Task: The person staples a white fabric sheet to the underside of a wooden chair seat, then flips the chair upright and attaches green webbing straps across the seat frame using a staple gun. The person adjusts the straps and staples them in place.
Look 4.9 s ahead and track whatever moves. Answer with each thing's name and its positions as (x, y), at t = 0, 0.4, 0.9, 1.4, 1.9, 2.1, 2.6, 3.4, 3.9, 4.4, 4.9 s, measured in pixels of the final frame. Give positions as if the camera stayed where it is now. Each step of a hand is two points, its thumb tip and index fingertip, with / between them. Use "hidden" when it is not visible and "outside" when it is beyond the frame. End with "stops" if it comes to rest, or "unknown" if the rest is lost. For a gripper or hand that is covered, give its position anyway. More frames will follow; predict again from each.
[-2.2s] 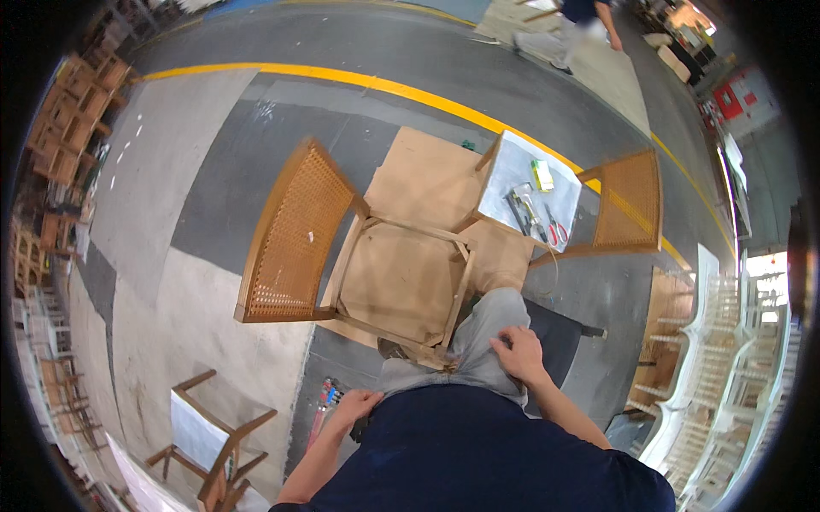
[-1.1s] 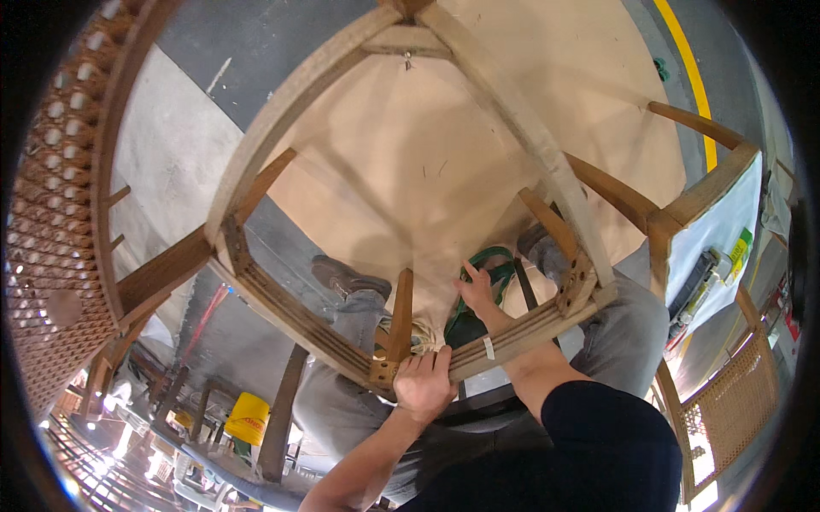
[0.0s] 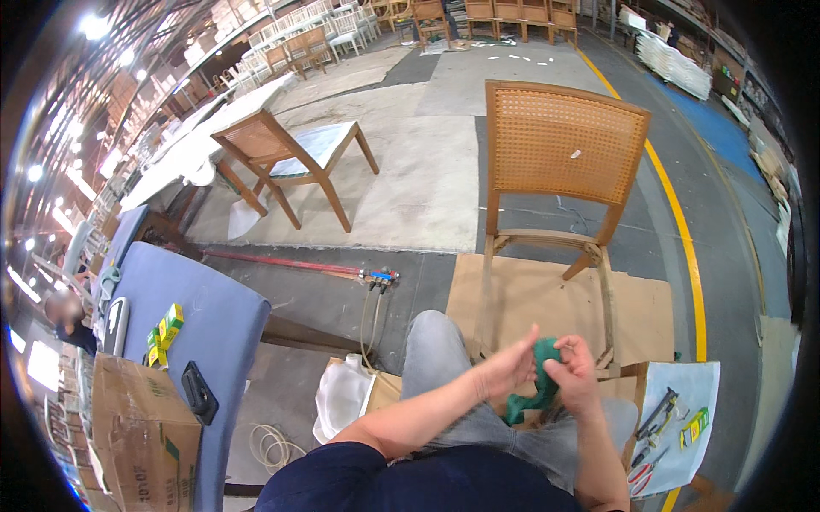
green webbing strap: (545, 369) (522, 328) (530, 376) (524, 371) (518, 377) (520, 382) (523, 345) (520, 339) (495, 346) (506, 337) (530, 339)
pneumatic staple gun: (659, 416) (659, 416) (659, 416) (659, 416) (659, 416) (659, 416) (659, 416) (659, 416) (668, 439) (687, 386) (541, 245)
left hand: (536, 328)/(559, 346) (542, 303)/(553, 307) (541, 404)/(546, 402) (529, 344)/(530, 346) (525, 333)/(527, 330) (527, 326)/(525, 319) (515, 267)/(508, 256) (521, 254)/(517, 238) (513, 260)/(510, 244) (514, 255)/(508, 237) (520, 258)/(515, 240)
right hand: (552, 362)/(562, 342) (532, 401)/(534, 389) (543, 341)/(546, 325) (545, 351)/(554, 330) (541, 335)/(541, 326) (541, 325)/(541, 319) (531, 256)/(531, 255) (535, 235)/(536, 235) (675, 427)/(680, 435) (682, 379)/(692, 371) (530, 234)/(534, 241)

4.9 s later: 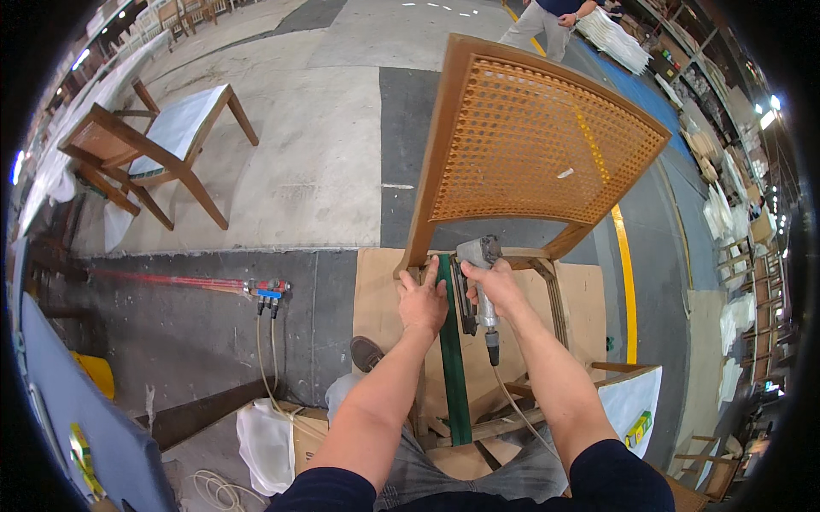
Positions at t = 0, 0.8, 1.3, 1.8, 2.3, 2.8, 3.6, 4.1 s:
green webbing strap: (452, 352) (454, 352) (451, 351) (454, 351) (454, 352) (447, 357) (444, 380) (453, 373)
pneumatic staple gun: (477, 279) (460, 276) (455, 278) (470, 278) (622, 368) (619, 399) (615, 413) (613, 421)
left hand: (442, 283)/(434, 258) (437, 281)/(433, 261) (435, 281)/(433, 267) (436, 281)/(433, 268) (429, 277)/(426, 265) (450, 344)/(441, 338) (462, 427)/(472, 430) (469, 421)/(482, 429)
right hand: (462, 263)/(464, 267) (445, 264)/(452, 273) (439, 266)/(447, 276) (452, 264)/(460, 272) (621, 348)/(620, 343) (619, 384)/(619, 384) (611, 410)/(619, 397) (509, 415)/(507, 406)

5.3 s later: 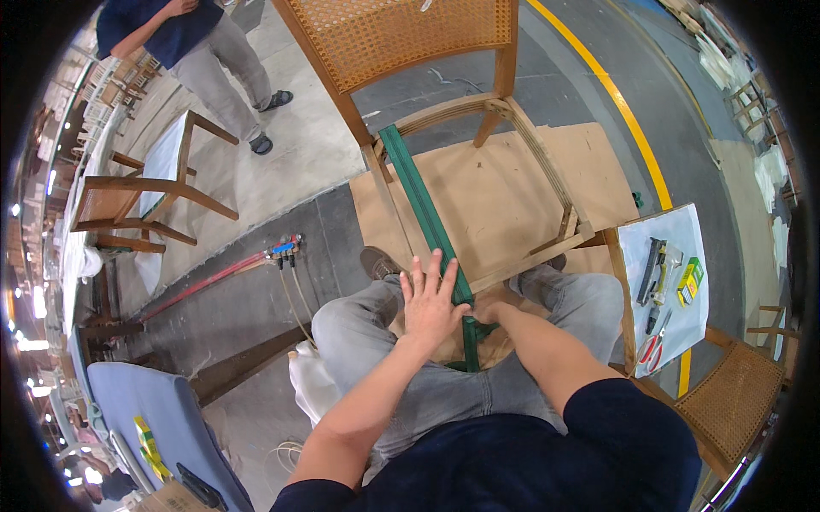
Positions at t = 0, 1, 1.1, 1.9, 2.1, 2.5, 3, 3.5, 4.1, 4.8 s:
green webbing strap: (430, 224) (425, 210) (424, 212) (412, 213) (415, 223) (391, 242) (390, 251) (419, 240) (413, 228) (430, 224)
pneumatic staple gun: (657, 273) (657, 273) (657, 273) (657, 273) (657, 273) (657, 273) (657, 273) (657, 273) (657, 273) (675, 265)
left hand: (464, 307)/(454, 259) (474, 303)/(474, 262) (471, 304)/(471, 263) (460, 300)/(460, 260) (427, 265)/(412, 239) (410, 271)/(421, 278) (455, 295)/(441, 315) (448, 274)/(451, 297) (435, 266)/(442, 286) (448, 268)/(454, 284)
right hand: (458, 313)/(468, 305) (462, 278)/(459, 286) (456, 278)/(453, 286) (447, 283)/(443, 288) (456, 286)/(452, 289) (448, 297)/(444, 299) (446, 268)/(442, 277) (445, 258)/(438, 269) (661, 247)/(659, 247) (670, 258)/(676, 255)

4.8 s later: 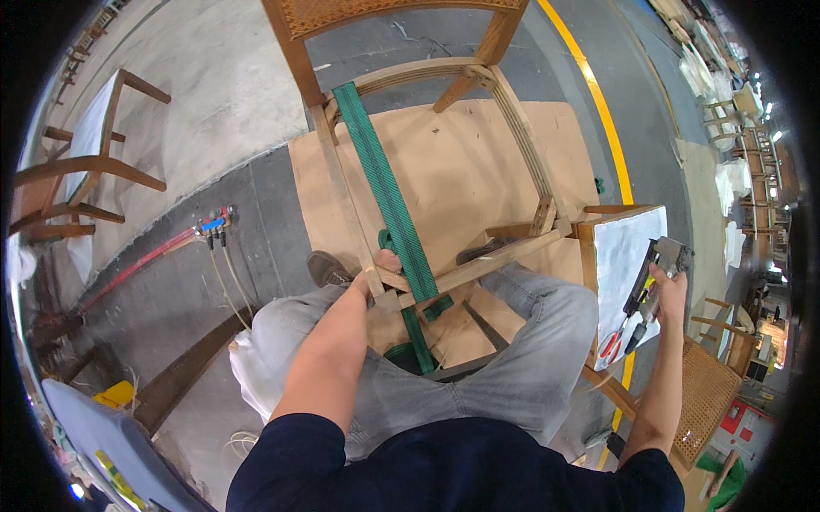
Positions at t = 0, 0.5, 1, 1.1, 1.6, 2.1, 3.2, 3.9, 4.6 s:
pneumatic staple gun: (656, 275) (483, 313) (473, 313) (468, 315) (477, 328) (575, 334) (579, 339) (588, 328) (584, 331)
left hand: (406, 247)/(410, 265) (411, 242)/(415, 255) (412, 245)/(416, 255) (412, 244)/(416, 254) (413, 245)/(416, 251) (401, 247)/(404, 251) (448, 246)/(455, 238) (472, 261)/(474, 262) (478, 252)/(474, 257)
right hand: (651, 266)/(656, 263) (458, 314)/(470, 321) (445, 316)/(456, 312) (443, 315)/(454, 315) (456, 314)/(463, 321) (592, 311)/(571, 307) (619, 316)/(582, 310) (627, 303)/(582, 304) (618, 306)/(576, 302)

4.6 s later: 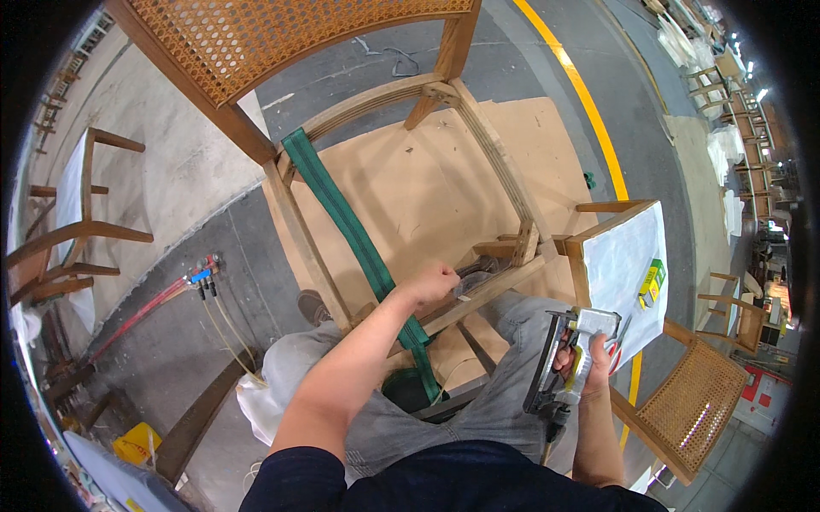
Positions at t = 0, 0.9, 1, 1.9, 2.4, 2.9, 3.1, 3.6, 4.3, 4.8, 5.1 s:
pneumatic staple gun: (573, 358) (573, 357) (574, 357) (556, 356) (573, 361) (581, 382) (573, 389) (513, 395) (518, 396) (507, 392) (512, 385)
strip of staples: hidden hidden hidden hidden hidden hidden hidden hidden (609, 295) (633, 286) (634, 289)
left hand: (458, 285)/(455, 291) (461, 296)/(453, 300) (461, 296)/(453, 300) (450, 286)/(448, 290) (528, 363)/(533, 361) (579, 394)/(580, 384) (566, 407)/(570, 378) (511, 412)/(518, 377) (506, 392)/(524, 379) (504, 414)/(511, 370) (505, 420)/(510, 361)
right hand: (608, 331)/(564, 328) (608, 333)/(563, 329) (608, 333)/(563, 329) (590, 333)/(552, 330) (602, 329)/(553, 317) (606, 330)/(556, 336) (591, 310)/(571, 307) (631, 289)/(630, 292) (615, 308)/(616, 307) (642, 288)/(641, 286) (637, 300)/(638, 296)

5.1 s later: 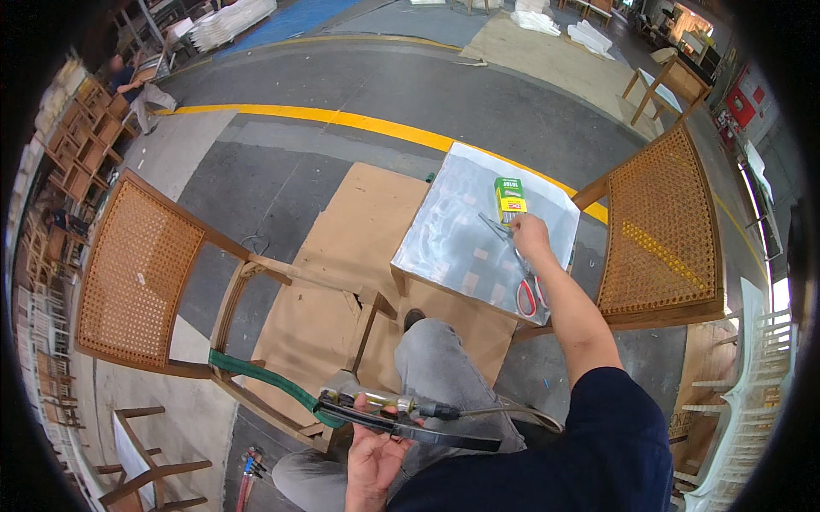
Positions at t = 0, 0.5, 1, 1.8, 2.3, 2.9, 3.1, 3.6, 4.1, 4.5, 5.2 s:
pneumatic staple gun: (382, 410) (361, 416) (336, 431) (359, 404) (340, 424) (429, 267) (441, 251) (411, 272) stops
strip of staples: (495, 227) (516, 242) (339, 414) hidden hidden hidden hidden hidden hidden hidden hidden
left hand: (382, 438)/(362, 397) (375, 427)/(348, 390) (398, 414)/(361, 386) (405, 423)/(410, 409) (367, 421)/(376, 413) (359, 406)/(373, 404) (338, 410)/(352, 414) (381, 423)/(391, 432) (384, 415)/(397, 421) (382, 413)/(395, 426) (389, 417)/(396, 421)
right hand: (509, 228)/(509, 224) (533, 251)/(531, 242) (369, 416)/(362, 409) (374, 330)/(377, 353) (367, 378)/(369, 380) (439, 240)/(452, 233) (442, 224)/(456, 223) (423, 245)/(426, 237) (353, 371)/(354, 374) (354, 370)/(358, 367) (363, 409)/(376, 403)

